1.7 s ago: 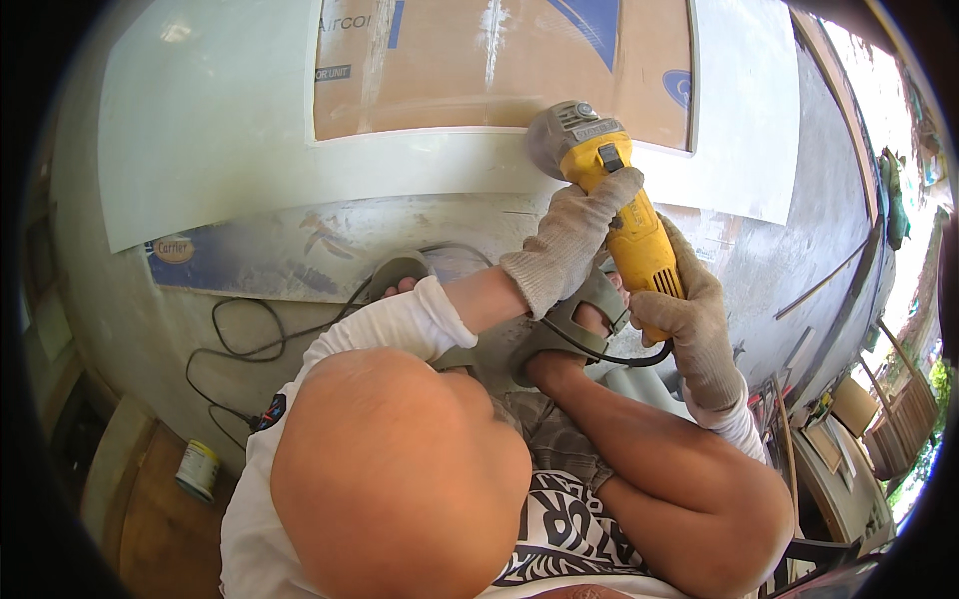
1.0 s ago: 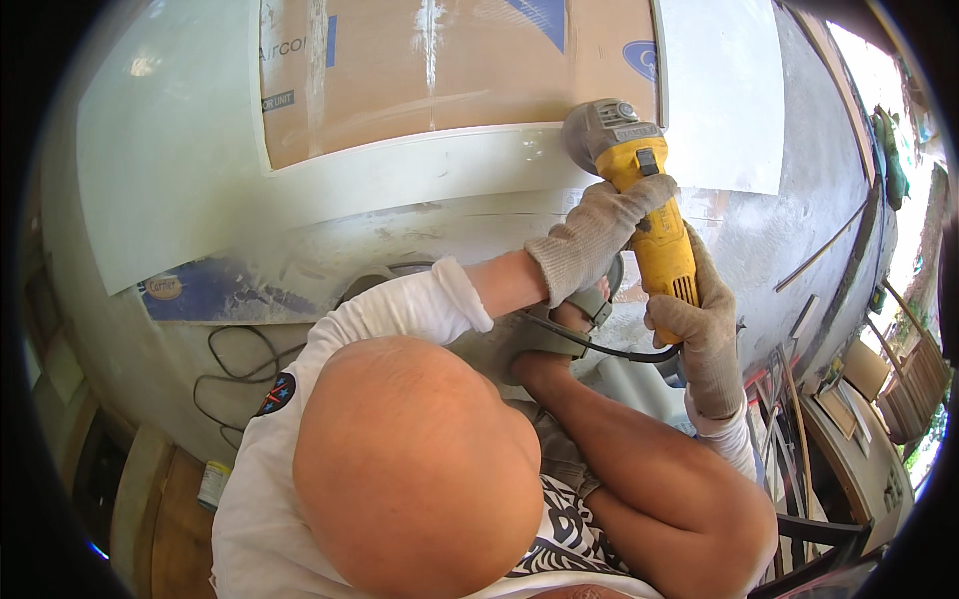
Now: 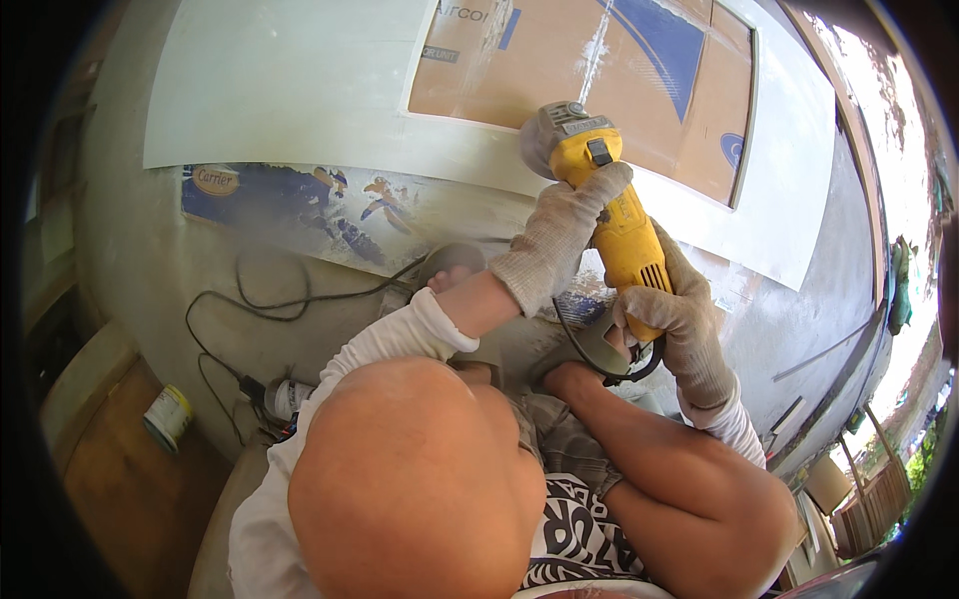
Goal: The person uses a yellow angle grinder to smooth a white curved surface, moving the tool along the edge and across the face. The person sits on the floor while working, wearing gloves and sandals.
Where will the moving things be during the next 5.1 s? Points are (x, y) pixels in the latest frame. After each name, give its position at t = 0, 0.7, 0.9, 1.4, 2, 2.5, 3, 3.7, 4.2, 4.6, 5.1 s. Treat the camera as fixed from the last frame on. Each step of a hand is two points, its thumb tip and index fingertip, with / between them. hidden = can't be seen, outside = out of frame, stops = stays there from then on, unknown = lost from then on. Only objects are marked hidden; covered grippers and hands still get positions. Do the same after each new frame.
yellow angle grinder: (611, 207) (580, 184) (586, 190) (605, 204) (637, 221) (660, 239) (684, 249) (720, 270) (649, 209) (612, 198) (617, 202)
left hand: (622, 173)/(614, 189) (582, 143)/(580, 158) (589, 148)/(581, 165) (611, 163)/(605, 176) (653, 185)/(642, 200) (671, 202)/(659, 217) (701, 218)/(688, 233) (747, 251)/(723, 273) (674, 189)/(662, 205) (623, 164)/(617, 182) (627, 166)/(620, 184)
right hand: (625, 296)/(635, 221) (601, 268)/(606, 196) (603, 272)/(610, 204) (622, 285)/(627, 214) (649, 303)/(657, 235) (668, 321)/(673, 257) (689, 324)/(693, 267) (713, 351)/(726, 300) (644, 312)/(663, 236) (624, 286)/(637, 211) (629, 286)/(640, 215)

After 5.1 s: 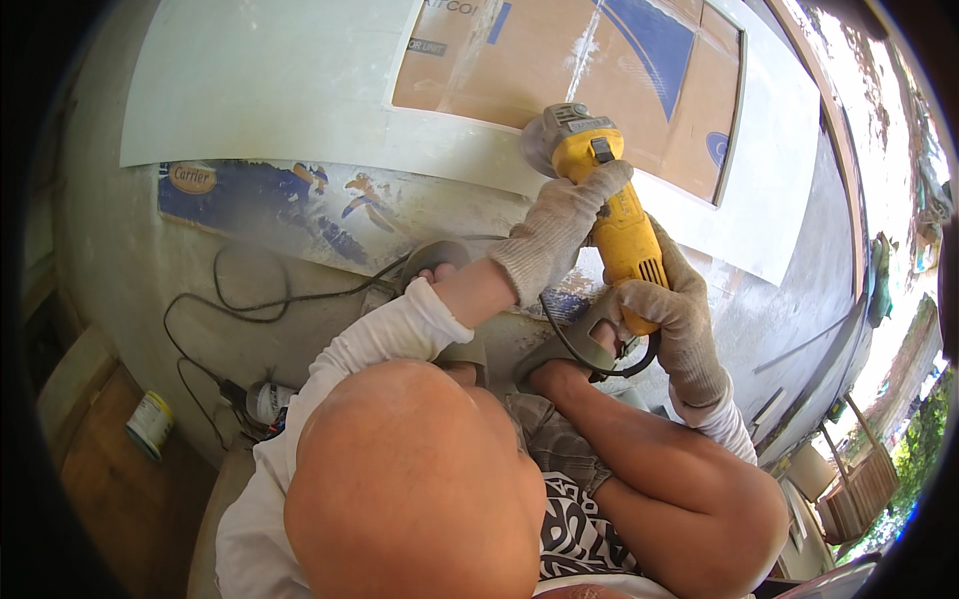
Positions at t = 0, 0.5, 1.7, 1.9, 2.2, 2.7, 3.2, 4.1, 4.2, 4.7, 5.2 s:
yellow angle grinder: (611, 205) (629, 218) (674, 251) (654, 239) (631, 219) (618, 213) (634, 225) (676, 249) (679, 252) (688, 254) (627, 216)
left hand: (624, 169)/(613, 185) (646, 184)/(634, 200) (700, 232)/(678, 250) (680, 217)/(661, 234) (648, 186)/(637, 204) (633, 183)/(620, 200) (655, 196)/(640, 214) (700, 226)/(680, 247) (701, 235)/(679, 252) (710, 235)/(688, 250) (643, 187)/(634, 203)
right hand: (627, 291)/(634, 217) (642, 303)/(648, 235) (676, 328)/(686, 274) (656, 329)/(671, 263) (640, 311)/(654, 237) (632, 298)/(645, 230) (641, 315)/(655, 246) (676, 328)/(690, 270) (679, 331)/(691, 274) (684, 337)/(698, 279) (639, 308)/(649, 238)

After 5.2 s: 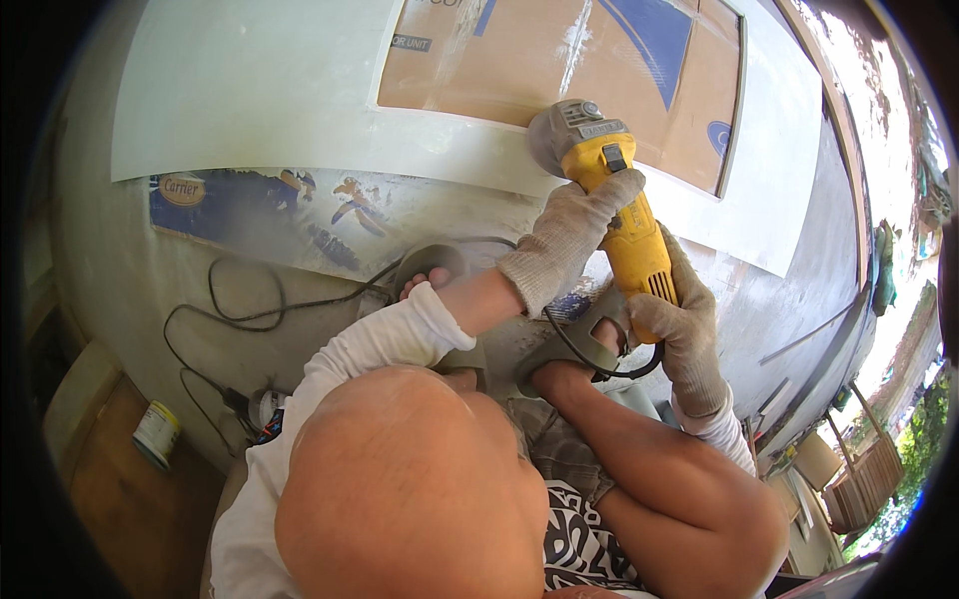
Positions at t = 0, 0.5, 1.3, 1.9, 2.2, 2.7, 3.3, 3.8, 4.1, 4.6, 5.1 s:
yellow angle grinder: (620, 208) (612, 208) (654, 232) (687, 253) (699, 253) (630, 215) (595, 203) (542, 175) (534, 170) (556, 183) (588, 200)
left hand: (637, 178)/(629, 194) (625, 177)/(618, 195) (675, 206)/(660, 227) (709, 236)/(687, 252) (724, 241)/(698, 258) (653, 192)/(638, 206) (609, 168)/(603, 183) (543, 133)/(542, 148) (533, 134)/(528, 146) (561, 146)/(557, 160) (599, 169)/(590, 184)
right hand: (635, 305)/(645, 230) (627, 301)/(640, 226) (657, 320)/(673, 256) (684, 334)/(700, 278) (690, 333)/(708, 279) (637, 313)/(646, 237) (603, 298)/(619, 217) (559, 272)/(576, 190) (546, 263)/(565, 183) (576, 279)/(585, 200) (602, 294)/(617, 219)

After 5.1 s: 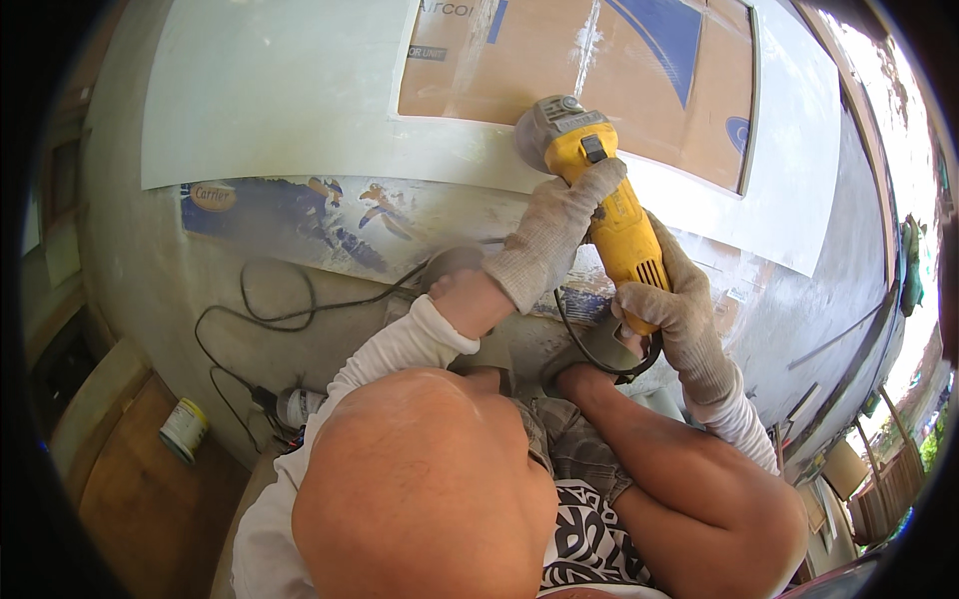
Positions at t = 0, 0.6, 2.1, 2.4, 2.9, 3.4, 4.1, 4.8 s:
yellow angle grinder: (607, 201) (639, 218) (797, 257) (830, 211) (641, 227) (681, 227) (648, 201) (640, 195)
left hand: (616, 170)/(610, 185) (656, 188)/(647, 203) (834, 261)/(810, 251) (866, 231)/(834, 204) (646, 207)/(631, 206) (707, 222)/(684, 220) (672, 176)/(656, 190) (655, 165)/(642, 186)
right hand: (621, 294)/(637, 219) (647, 309)/(662, 238) (755, 346)/(774, 281) (779, 313)/(798, 210) (637, 338)/(671, 244) (682, 329)/(688, 249) (670, 298)/(669, 212) (664, 283)/(662, 202)

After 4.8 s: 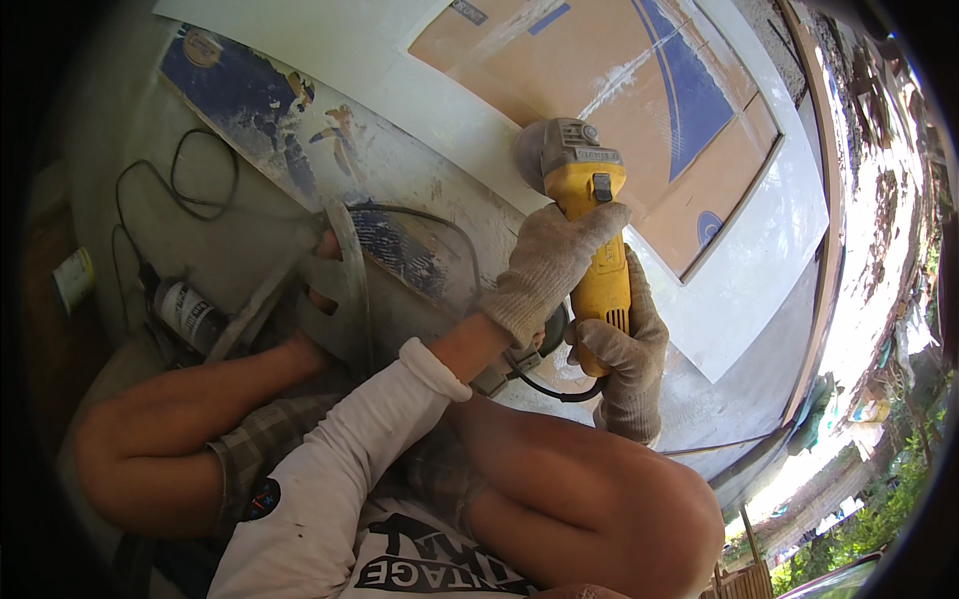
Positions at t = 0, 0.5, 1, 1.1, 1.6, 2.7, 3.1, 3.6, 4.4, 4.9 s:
yellow angle grinder: (593, 237) (604, 249) (618, 269) (621, 273) (635, 300) (593, 247) (546, 199) (541, 190) (583, 240) (606, 267)
left hand: (623, 216)/(598, 230) (637, 230)/(610, 242) (653, 252)/(626, 263) (654, 257)/(629, 265) (668, 288)/(646, 291) (625, 223)/(599, 232) (571, 156)/(550, 172) (562, 143)/(546, 160) (607, 213)/(585, 222) (638, 243)/(608, 254)
right hand: (583, 328)/(611, 253) (587, 341)/(621, 270) (600, 353)/(634, 291) (602, 357)/(635, 296) (609, 377)/(642, 319) (575, 337)/(613, 268) (534, 287)/(573, 212) (531, 273)/(572, 200) (571, 324)/(608, 256) (585, 344)/(621, 284)

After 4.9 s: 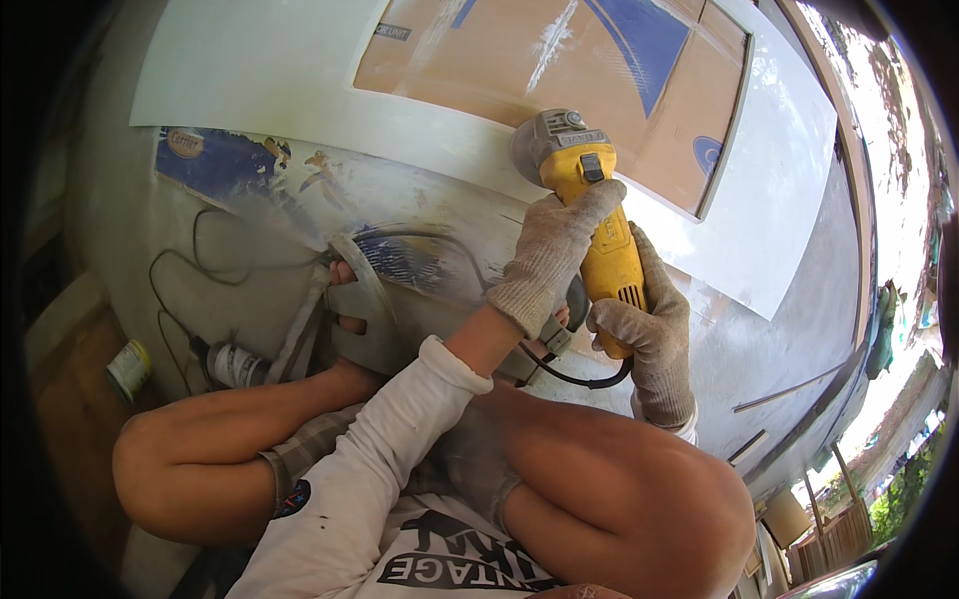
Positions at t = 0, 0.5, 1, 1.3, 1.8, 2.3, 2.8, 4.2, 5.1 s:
yellow angle grinder: (598, 222) (634, 245) (663, 263) (666, 260) (558, 191) (559, 198) (594, 220) (681, 278) (577, 207)
left hand: (620, 188)/(603, 210) (661, 215)/(643, 230) (692, 244)/(672, 256) (698, 243)/(674, 255) (578, 152)/(565, 174) (573, 155)/(565, 176) (611, 188)/(599, 204) (711, 264)/(686, 271) (593, 170)/(585, 193)
right hand: (590, 305)/(624, 235) (625, 328)/(652, 264) (654, 342)/(678, 284) (650, 342)/(680, 282) (557, 280)/(597, 207) (559, 284)/(596, 210) (590, 311)/(624, 238) (659, 356)/(688, 301) (572, 291)/(615, 223)

